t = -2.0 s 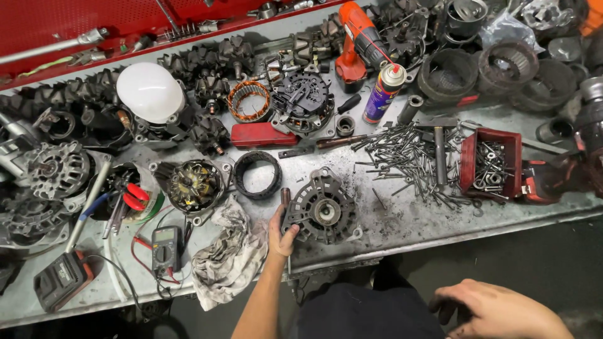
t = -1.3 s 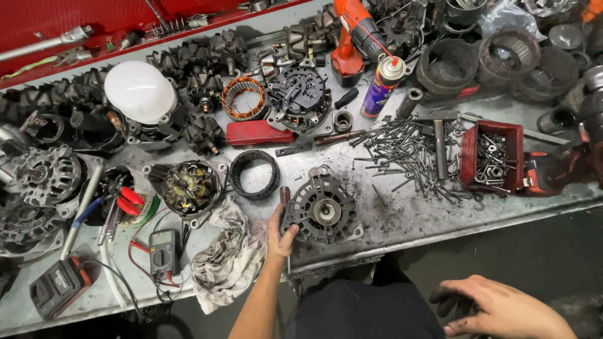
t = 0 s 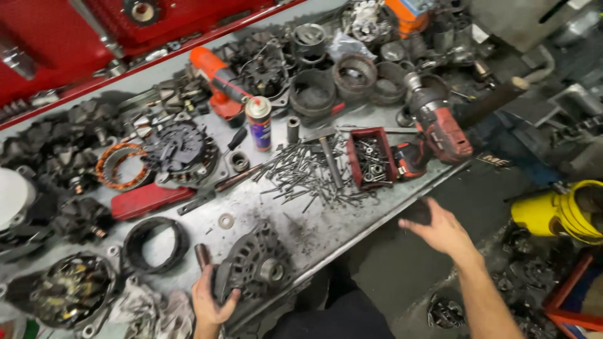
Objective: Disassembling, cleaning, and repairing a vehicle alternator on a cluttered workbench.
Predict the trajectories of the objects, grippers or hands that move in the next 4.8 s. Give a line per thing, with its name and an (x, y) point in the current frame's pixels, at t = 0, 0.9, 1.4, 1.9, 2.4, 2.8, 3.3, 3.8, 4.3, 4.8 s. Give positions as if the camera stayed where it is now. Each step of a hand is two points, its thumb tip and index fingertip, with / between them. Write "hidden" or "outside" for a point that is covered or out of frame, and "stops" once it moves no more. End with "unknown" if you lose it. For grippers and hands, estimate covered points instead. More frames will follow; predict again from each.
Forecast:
grey alternator housing with rotor: (253, 266) (262, 266) (264, 258) (263, 259) (265, 263) (262, 267) (266, 265) (269, 265) (273, 269) (264, 265)
red and black impact wrench: (435, 127) (438, 128) (460, 192) (385, 249) (400, 249) (376, 245) (375, 242) (366, 232) (371, 239) (362, 236)
grooved metal pulley: (271, 271) (286, 272) (290, 254) (289, 250) (294, 252) (291, 258) (294, 257) (300, 254) (305, 259) (296, 254)
left hand: (235, 292)/(221, 268) (247, 286)/(232, 258) (257, 258)/(234, 247) (249, 247)/(228, 231) (252, 302)/(230, 272) (259, 294)/(247, 285) (252, 284)/(250, 276) (269, 293)/(253, 295) (270, 285)/(252, 286) (271, 285)/(253, 281)
right hand: (404, 225)/(426, 199) (425, 138)/(429, 131) (435, 221)/(448, 169) (383, 271)/(380, 258) (399, 271)/(395, 252) (381, 268)/(374, 256) (380, 264)/(375, 252) (371, 249)/(358, 248) (372, 262)/(363, 258) (362, 257)/(357, 253)

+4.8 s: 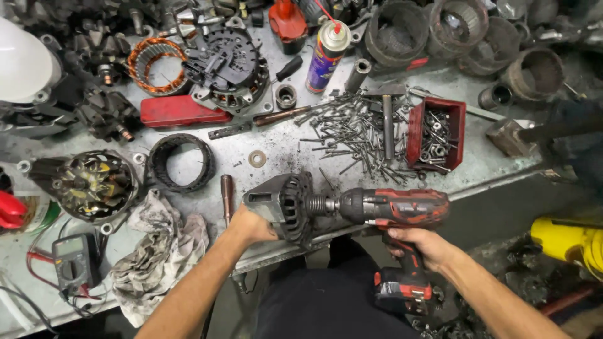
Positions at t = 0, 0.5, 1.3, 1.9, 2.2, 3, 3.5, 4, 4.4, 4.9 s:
grey alternator housing with rotor: (282, 206) (287, 201) (284, 198) (296, 202) (294, 201) (287, 194) (275, 203) (279, 201) (282, 198) (282, 203)
red and black impact wrench: (396, 211) (400, 201) (399, 203) (416, 214) (472, 220) (523, 228) (451, 213) (440, 206) (414, 212) (396, 234)
grooved metal pulley: (317, 205) (321, 201) (318, 198) (327, 203) (326, 204) (319, 199) (301, 205) (306, 203) (309, 201) (308, 207)
left hand: (283, 228)/(266, 218) (292, 225)/(276, 210) (292, 227)/(280, 202) (281, 218)/(285, 195) (277, 218)/(275, 208) (268, 221)/(256, 215) (276, 235)/(261, 227) (285, 236)/(267, 224) (287, 232)/(270, 217) (280, 227)/(265, 209)
right hand: (392, 233)/(386, 227) (397, 220)/(396, 219) (392, 222)/(391, 220) (415, 240)/(408, 233) (456, 243)/(453, 232) (487, 250)/(489, 227) (425, 240)/(425, 237) (416, 224)/(415, 227) (399, 236)/(399, 215) (386, 258)/(389, 231)

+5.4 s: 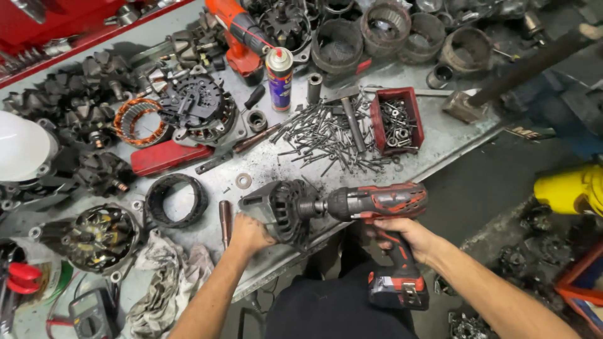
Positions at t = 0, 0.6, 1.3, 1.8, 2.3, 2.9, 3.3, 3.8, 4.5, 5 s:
grey alternator housing with rotor: (278, 212) (278, 210) (279, 210) (271, 217) (264, 221) (276, 213) (279, 215) (285, 209) (283, 211) (280, 212)
red and black impact wrench: (379, 206) (418, 147) (463, 107) (485, 78) (465, 87) (469, 82) stops
grooved metal pulley: (306, 207) (308, 207) (307, 208) (299, 216) (292, 220) (307, 212) (309, 210) (313, 207) (315, 135) (301, 133)
left hand: (279, 240)/(264, 231) (270, 235)/(260, 232) (272, 237)/(261, 234) (261, 244)/(253, 243) (257, 249)/(250, 245) (273, 237)/(267, 228) (285, 234)/(273, 229) (283, 232)/(271, 224) (283, 233)/(270, 224) (276, 240)/(264, 225)
right hand: (377, 221)/(369, 218) (411, 181)/(402, 156) (446, 143)/(447, 121) (459, 99)/(467, 89) (438, 107)/(438, 103) (465, 128)/(486, 126) (309, 203)/(309, 198) (322, 214)/(319, 193) (316, 151)/(333, 134) (303, 162)/(314, 135)

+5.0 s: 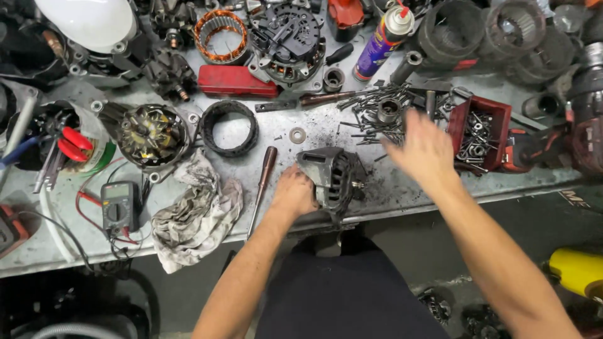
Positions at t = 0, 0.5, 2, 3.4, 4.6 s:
grooved metal pulley: (389, 110) (389, 110) (389, 110) (389, 110) (403, 112)
dirty white rag: (195, 213) (195, 213) (276, 190) (134, 213) (193, 199)
left hand: (315, 204)/(308, 186) (272, 212)/(257, 192) (224, 190)/(203, 156) (40, 197)/(47, 207) (300, 237)/(289, 226)
right hand: (385, 141)/(407, 119) (378, 253)/(375, 242) (297, 219)/(287, 192) (335, 257)/(328, 255) (405, 128)/(406, 112)

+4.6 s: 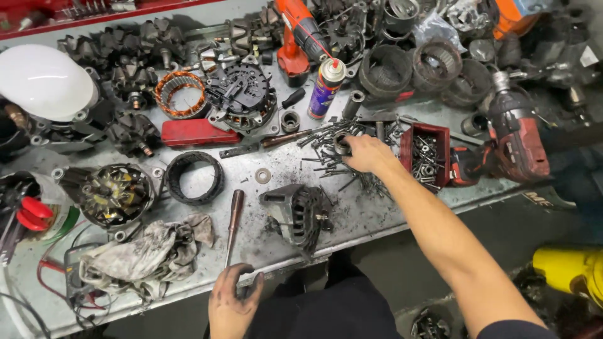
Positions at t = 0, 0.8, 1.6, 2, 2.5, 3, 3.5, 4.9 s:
purple spray can with red straw: (325, 89) (325, 89) (338, 92) (417, 175) (421, 274) (409, 275) (408, 271) (403, 285)
left hand: (260, 278)/(248, 269) (269, 271)/(258, 262) (252, 296)/(242, 288) (265, 278)/(255, 268) (280, 268)/(272, 258) (277, 274)/(269, 264) stops
right hand: (348, 158)/(347, 143) (348, 160)/(346, 141) (330, 96)/(361, 69) (437, 167)/(448, 121) (405, 263)/(419, 220) (394, 261)/(405, 220) (390, 254)/(404, 215) (388, 272)/(401, 229)

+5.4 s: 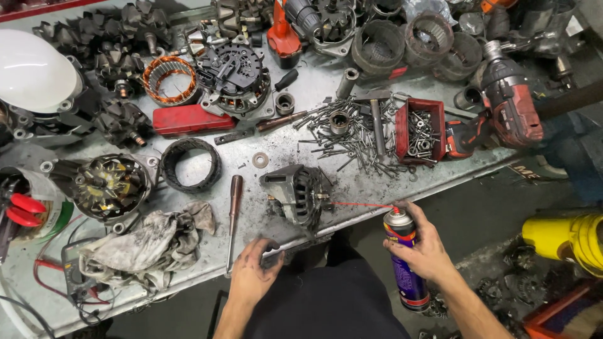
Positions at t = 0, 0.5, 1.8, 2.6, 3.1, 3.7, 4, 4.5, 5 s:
purple spray can with red straw: (406, 260) (404, 244) (315, 67) stops
left hand: (281, 255)/(273, 247) (281, 258)/(273, 247) (251, 286)/(240, 280) (263, 271)/(252, 263) (263, 272)/(251, 263) (261, 283)/(251, 275) (264, 287)/(256, 281) (275, 275)/(266, 263) (279, 274)/(270, 263)
right hand: (389, 247)/(396, 205) (389, 230)/(400, 190) (316, 72)/(321, 26) (335, 121)/(348, 122) (327, 121)/(329, 130) (323, 109)/(331, 119) (331, 142)/(332, 143) (326, 207)/(327, 188) (328, 205)/(329, 189)

